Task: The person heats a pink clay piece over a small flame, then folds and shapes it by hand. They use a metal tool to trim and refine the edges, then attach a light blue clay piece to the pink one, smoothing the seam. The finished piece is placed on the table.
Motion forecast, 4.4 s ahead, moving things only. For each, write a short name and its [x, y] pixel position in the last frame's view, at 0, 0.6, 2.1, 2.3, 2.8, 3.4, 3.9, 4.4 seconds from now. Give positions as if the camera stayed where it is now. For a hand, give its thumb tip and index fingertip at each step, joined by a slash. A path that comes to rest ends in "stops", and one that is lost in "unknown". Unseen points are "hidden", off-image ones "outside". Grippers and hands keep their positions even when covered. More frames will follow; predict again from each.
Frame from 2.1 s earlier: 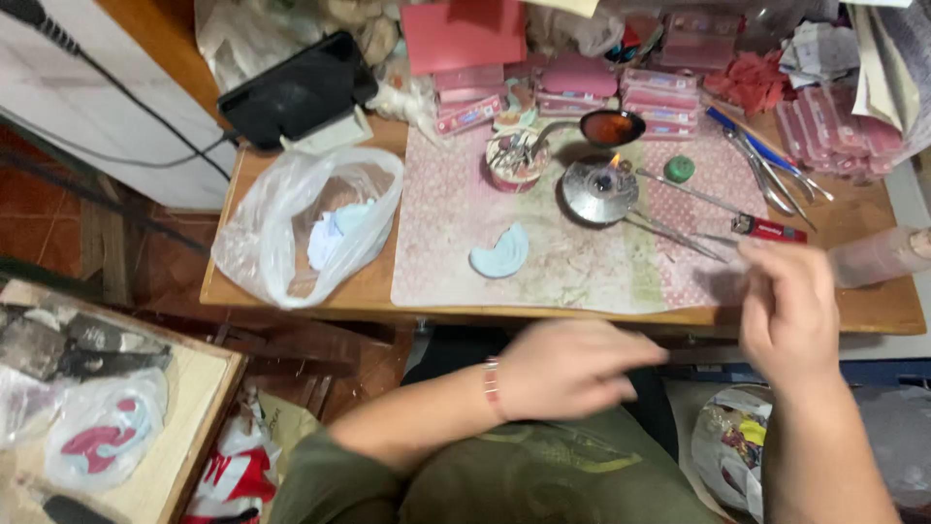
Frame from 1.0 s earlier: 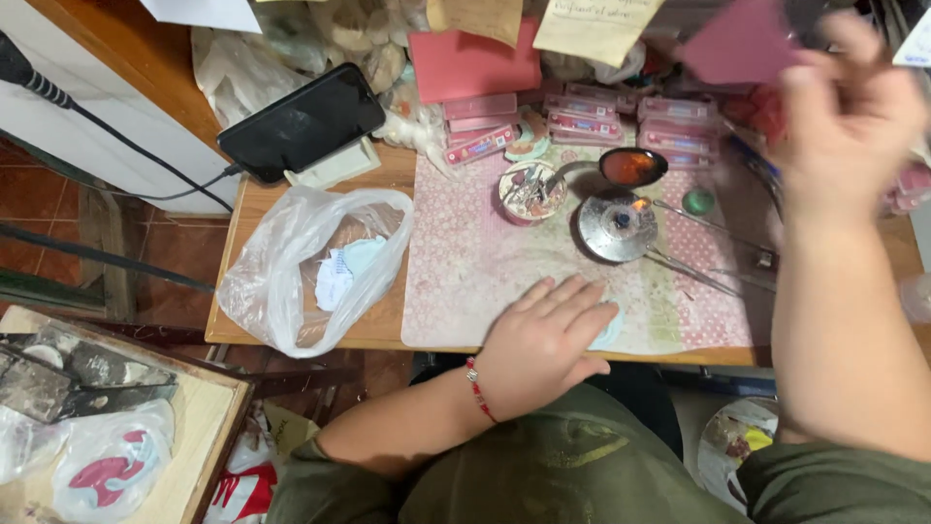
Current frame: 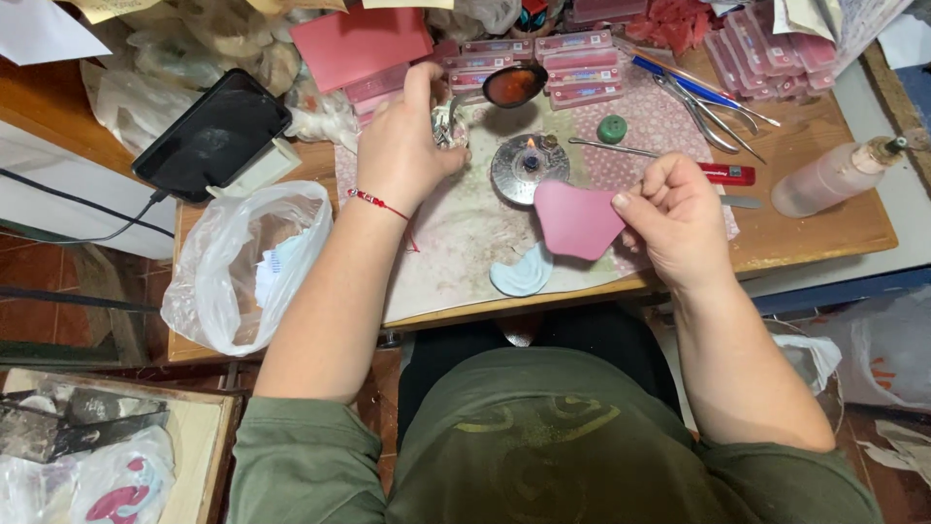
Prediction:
pink wax sheet: [579, 220] [560, 143] [469, 157] [467, 156] [496, 176] [556, 142] [518, 172] [511, 166]
metal alcohol burner: [528, 167] [528, 167] [529, 161] [524, 156] [487, 128] stops
small pink tub with metal bits and spoon: [448, 131] [429, 130] [422, 107] stops
left hand: [461, 159]/[437, 80] [455, 136]/[427, 90] [440, 133]/[444, 156] [437, 130]/[441, 153] [471, 158]/[474, 183] [470, 142]/[467, 183] [487, 151]/[487, 185] [476, 155]/[482, 179]
right hand: [615, 197]/[653, 192] [606, 130]/[627, 134] [528, 224]/[561, 144] [526, 217]/[558, 142] [560, 168]/[566, 143] [595, 137]/[616, 131] [551, 163]/[578, 152] [571, 153]/[590, 150]

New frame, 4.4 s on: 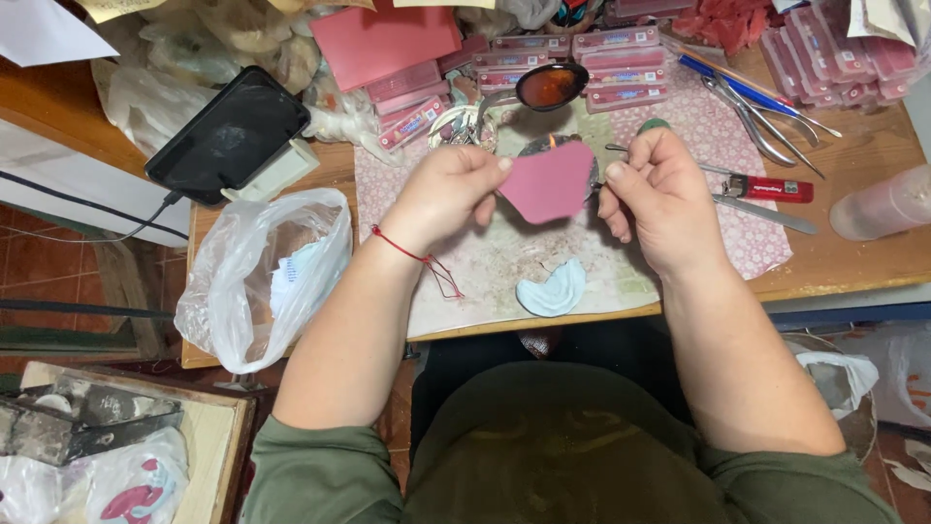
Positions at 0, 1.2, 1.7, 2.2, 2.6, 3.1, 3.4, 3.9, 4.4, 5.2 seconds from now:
pink wax sheet: [547, 182] [579, 162] [542, 175] [532, 160] [562, 187] [589, 154] [583, 159] [540, 178] [557, 166] [552, 172]
left hand: [507, 166]/[512, 190] [510, 155]/[476, 160] [511, 166]/[511, 193] [501, 158]/[501, 182] [517, 178]/[529, 163] [495, 144]/[469, 153] [504, 149]/[490, 169] [505, 159]/[510, 181] [521, 176]/[520, 169] [491, 141]/[457, 154]
right hand: [611, 166]/[633, 163] [604, 158]/[629, 152] [591, 165]/[612, 163] [627, 152]/[631, 169] [600, 173]/[623, 158] [631, 151]/[654, 153] [625, 152]/[653, 144] [613, 157]/[638, 152] [608, 165]/[618, 165] [593, 182]/[627, 174]

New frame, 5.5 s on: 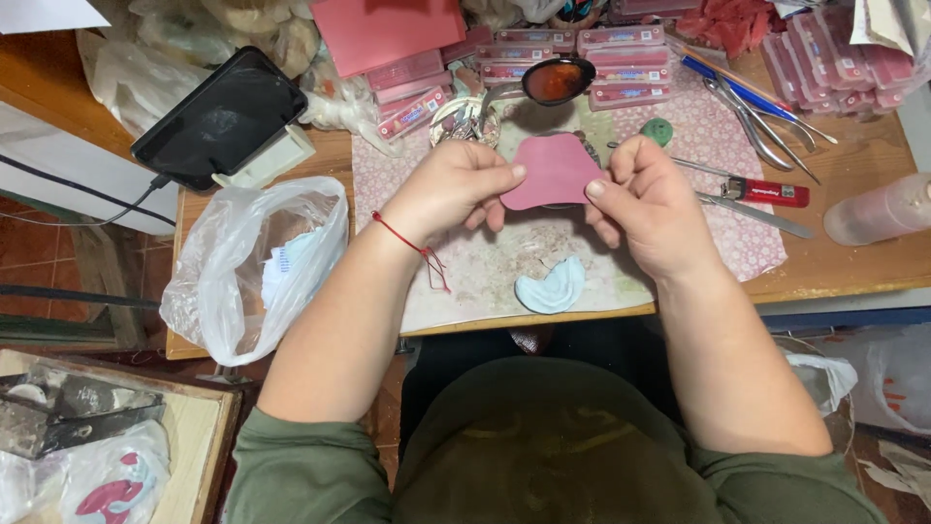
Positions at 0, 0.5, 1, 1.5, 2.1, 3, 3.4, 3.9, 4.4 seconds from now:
pink wax sheet: [553, 170] [535, 157] [571, 185] [599, 151] [546, 185] [562, 168] [557, 172] [557, 163] [550, 163]
left hand: [520, 172]/[520, 192] [505, 160]/[506, 182] [525, 178]/[530, 169] [500, 146]/[473, 149] [511, 155]/[512, 176] [520, 178]/[520, 174] [500, 150]/[475, 145] [518, 170]/[514, 193] [511, 171]/[513, 190]
right hand: [589, 187]/[623, 177] [624, 156]/[652, 157] [606, 170]/[634, 153] [641, 150]/[663, 153] [603, 166]/[631, 160] [601, 184]/[625, 170] [594, 187]/[626, 174] [593, 179]/[626, 171] [629, 150]/[656, 153]

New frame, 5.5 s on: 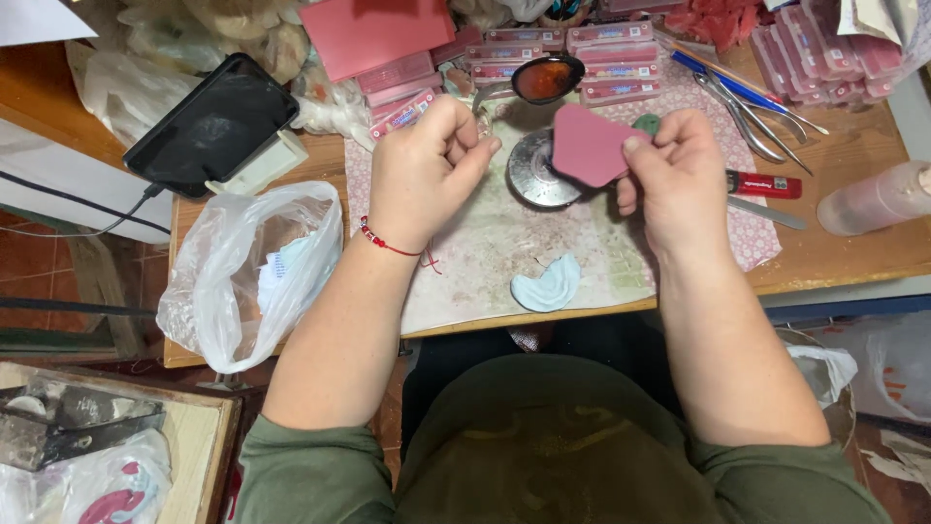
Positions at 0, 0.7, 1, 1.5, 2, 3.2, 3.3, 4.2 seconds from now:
pink wax sheet: [592, 146] [504, 153] [516, 161] [563, 161] [587, 136] [554, 182] [548, 186] [535, 166]
left hand: [491, 146]/[471, 145] [466, 134]/[470, 153] [476, 143]/[482, 163] [518, 179]/[521, 176] [484, 134]/[452, 145] [509, 166]/[512, 160] [505, 168]/[514, 157] [502, 143]/[501, 126]
right hand: [633, 143]/[661, 135] [615, 146]/[645, 143] [616, 149]/[644, 147] [600, 166]/[627, 155] [626, 146]/[653, 149] [612, 156]/[609, 155] [593, 172]/[615, 158] [585, 161]/[601, 134]

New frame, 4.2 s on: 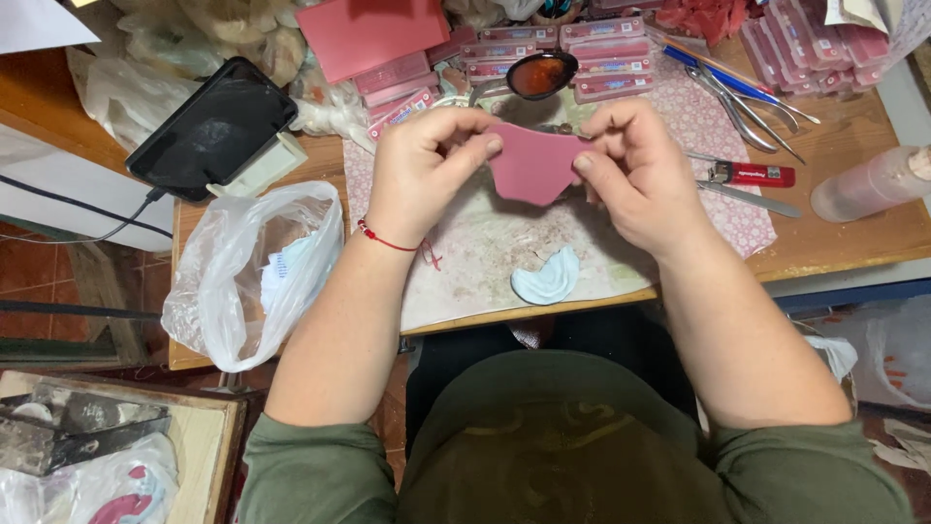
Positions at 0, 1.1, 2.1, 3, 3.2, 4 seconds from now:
pink wax sheet: [534, 163] [528, 149] [528, 133] [535, 146] [541, 166] [560, 149]
left hand: [501, 141]/[500, 125] [484, 146]/[482, 157] [477, 133]/[474, 150] [476, 150]/[490, 146] [497, 153]/[492, 134] [518, 159]/[529, 152]
right hand: [583, 157]/[598, 131] [572, 167]/[580, 163] [572, 151]/[595, 161] [582, 155]/[589, 150] [588, 138]/[614, 119] [602, 146]/[600, 143]

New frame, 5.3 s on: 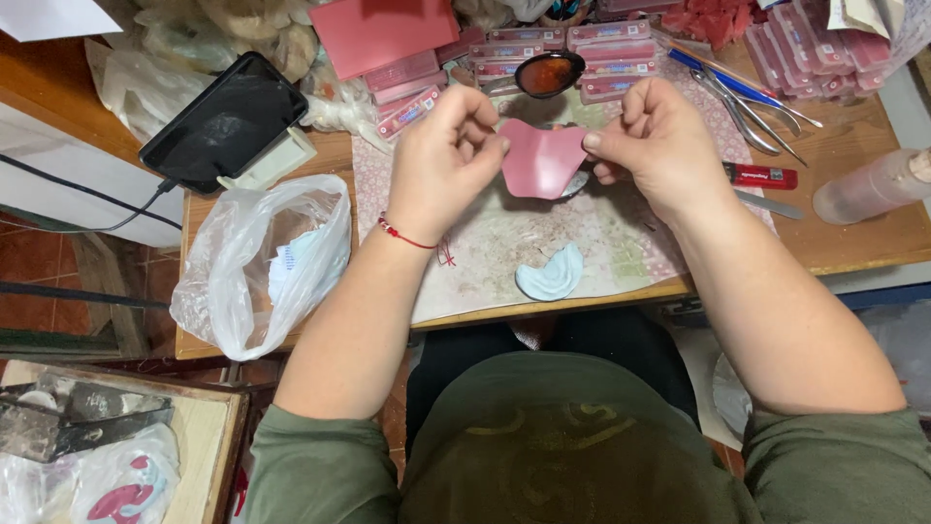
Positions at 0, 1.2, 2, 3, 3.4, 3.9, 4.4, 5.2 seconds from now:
pink wax sheet: [543, 159] [600, 162] [552, 274] [563, 299] [567, 303] [567, 288] [583, 290] [610, 360]
light blue dental cast: [550, 275] [550, 275] hidden [536, 292] [534, 295] hidden hidden hidden
left hand: [498, 145]/[492, 128] [534, 170]/[538, 175] [515, 287]/[507, 264] [543, 297]/[531, 290] [545, 297]/[534, 296] [541, 282]/[532, 278] [566, 321]/[582, 310] [591, 368]/[599, 347]
right hand: [588, 138]/[633, 123] [671, 145]/[673, 144] [581, 245]/[585, 226] [578, 282]/[583, 264] [582, 281]/[584, 271] [584, 266]/[586, 257] [596, 261]/[594, 254] [605, 355]/[595, 335]

